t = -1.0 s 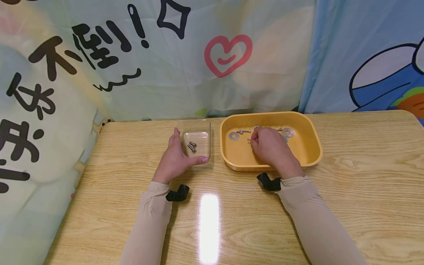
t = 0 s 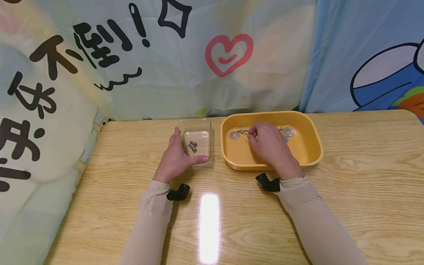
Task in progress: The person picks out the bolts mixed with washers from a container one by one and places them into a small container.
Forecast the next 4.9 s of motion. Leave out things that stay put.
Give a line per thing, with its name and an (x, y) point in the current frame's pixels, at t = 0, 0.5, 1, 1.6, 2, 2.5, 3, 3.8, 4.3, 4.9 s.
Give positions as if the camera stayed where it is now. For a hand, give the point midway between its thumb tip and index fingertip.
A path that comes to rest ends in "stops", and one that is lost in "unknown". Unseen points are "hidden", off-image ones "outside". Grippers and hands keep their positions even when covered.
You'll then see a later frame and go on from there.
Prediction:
small thin metal bolt: (246, 135) (242, 133) (236, 132) (231, 133) (227, 134) (218, 135) (210, 139) (206, 145) (205, 148) (206, 150)
right hand: (262, 135) (258, 134) (251, 133) (244, 134) (241, 135) (234, 136) (226, 140) (222, 145) stops

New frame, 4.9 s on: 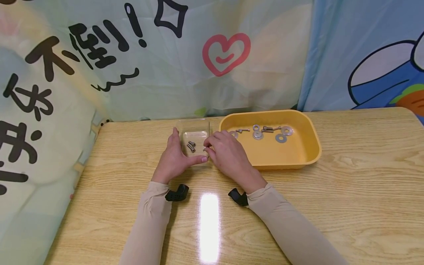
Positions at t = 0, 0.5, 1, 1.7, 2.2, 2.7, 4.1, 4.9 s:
small thin metal bolt: (205, 150) (196, 152) (187, 154) (187, 154) hidden hidden hidden hidden
right hand: (220, 147) (220, 146) (220, 146) (224, 140) (229, 137) (234, 134) (248, 132) (250, 134)

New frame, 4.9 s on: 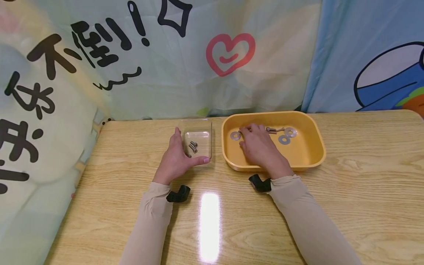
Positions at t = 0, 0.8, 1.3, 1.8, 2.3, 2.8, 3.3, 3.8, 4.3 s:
right hand: (253, 135) (253, 138) (256, 141) (257, 143) (258, 141) (257, 142) (256, 140) (254, 136) (253, 133)

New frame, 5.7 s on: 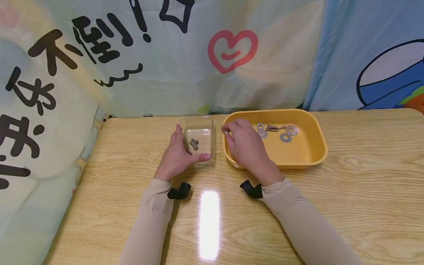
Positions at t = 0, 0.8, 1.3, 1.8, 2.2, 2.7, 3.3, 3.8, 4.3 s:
short thick metal bolt: (227, 132) (216, 137) (211, 140) (210, 141) (209, 142) (193, 151) stops
right hand: (237, 132) (227, 137) (223, 140) (223, 141) (222, 142) (222, 142) (222, 141) (225, 138) (231, 135)

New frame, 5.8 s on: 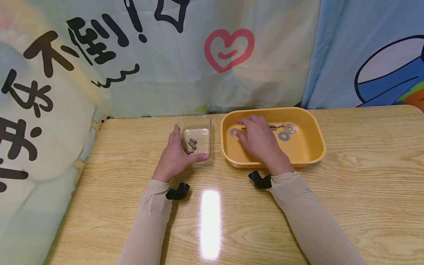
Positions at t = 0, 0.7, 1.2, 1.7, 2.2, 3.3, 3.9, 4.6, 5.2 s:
long thin metal bolt: (245, 128) (245, 128) (245, 132) (245, 136) (245, 136) (243, 136) (242, 131) (239, 129) (233, 128)
right hand: (249, 128) (253, 132) (255, 136) (259, 137) (261, 138) (260, 137) (259, 133) (256, 130) (250, 130)

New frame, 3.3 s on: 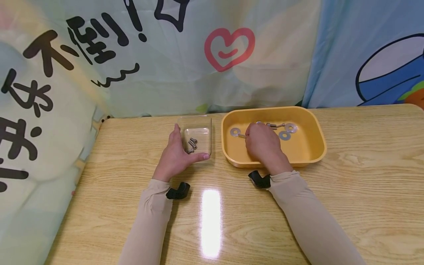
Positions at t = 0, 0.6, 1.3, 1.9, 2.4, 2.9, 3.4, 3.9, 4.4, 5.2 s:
long thin metal bolt: (243, 135) (243, 131) (240, 128) (234, 127) (225, 128) (220, 130) (212, 134) (207, 137) (201, 142) (205, 142)
right hand: (261, 136) (259, 132) (257, 130) (250, 130) (243, 130) (238, 132) (231, 135) (226, 138) (221, 141) (220, 142)

